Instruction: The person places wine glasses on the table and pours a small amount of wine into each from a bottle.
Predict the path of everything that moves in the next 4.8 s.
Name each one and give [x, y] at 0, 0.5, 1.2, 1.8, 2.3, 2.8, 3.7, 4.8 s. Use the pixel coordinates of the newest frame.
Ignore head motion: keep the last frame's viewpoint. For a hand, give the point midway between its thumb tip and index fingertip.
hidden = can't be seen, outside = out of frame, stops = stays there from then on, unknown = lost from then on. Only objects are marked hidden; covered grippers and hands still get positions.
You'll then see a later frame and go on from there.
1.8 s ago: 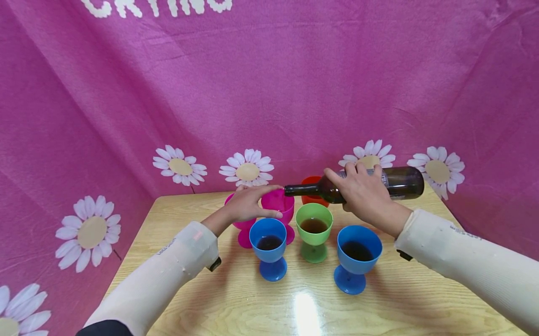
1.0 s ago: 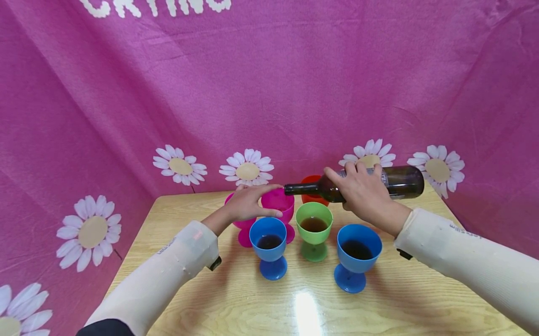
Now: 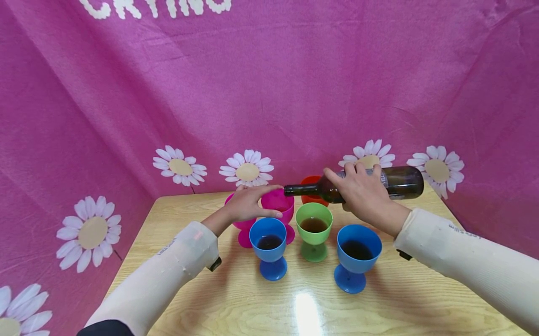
right hand: [334, 189] [334, 189] [334, 190] [335, 190] [335, 190] [335, 190] [340, 190] [350, 191]

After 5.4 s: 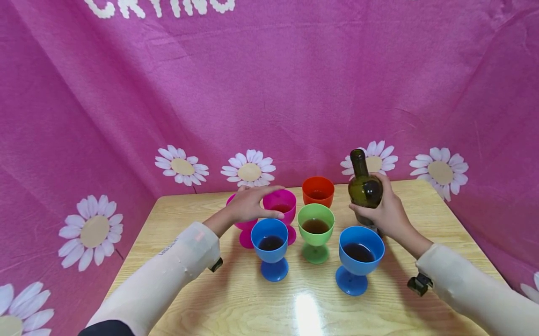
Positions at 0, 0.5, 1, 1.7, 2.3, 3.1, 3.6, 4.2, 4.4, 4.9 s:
dark green wine bottle: [365, 193] [373, 194] [377, 196] stops
left hand: [287, 200] [287, 200] [286, 200] [286, 199] [284, 199] [276, 193] [253, 199] stops
right hand: [360, 188] [368, 187] [373, 188] stops

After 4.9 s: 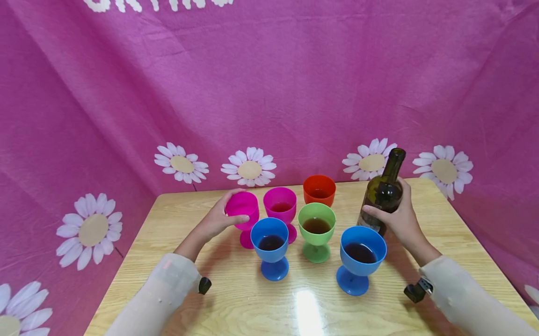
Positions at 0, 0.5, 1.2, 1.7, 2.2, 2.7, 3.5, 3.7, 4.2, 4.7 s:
dark green wine bottle: [382, 197] [382, 197] [377, 190] [364, 173] [333, 173] [326, 178] [324, 185] stops
right hand: [379, 189] [378, 195] [371, 191] [360, 175] [335, 176] [324, 180] [318, 187] stops

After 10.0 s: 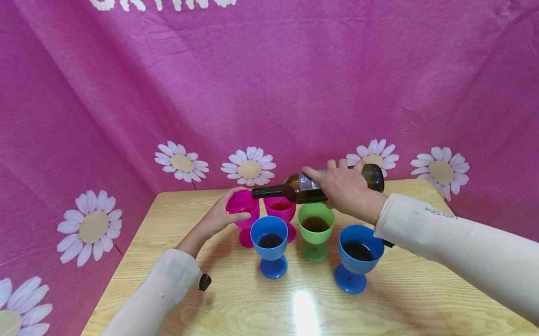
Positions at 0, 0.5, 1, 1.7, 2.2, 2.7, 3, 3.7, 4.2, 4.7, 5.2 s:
dark green wine bottle: [322, 185] [321, 185] [321, 185] [321, 185] [321, 185] [321, 185] [321, 185] [321, 185] [322, 186] [325, 182] [332, 179]
right hand: [316, 187] [316, 187] [316, 187] [317, 186] [316, 186] [316, 186] [316, 186] [316, 186] [316, 188] [318, 185] [329, 181]

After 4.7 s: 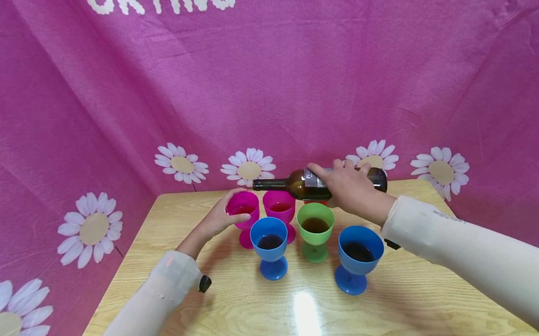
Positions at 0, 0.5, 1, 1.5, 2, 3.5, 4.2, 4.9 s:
dark green wine bottle: [324, 183] [331, 180] [338, 183] [343, 185] [351, 186] [385, 205] [391, 211] [395, 213]
right hand: [317, 186] [328, 181] [336, 183] [344, 187] [351, 189] [380, 203] [385, 207] [390, 209]

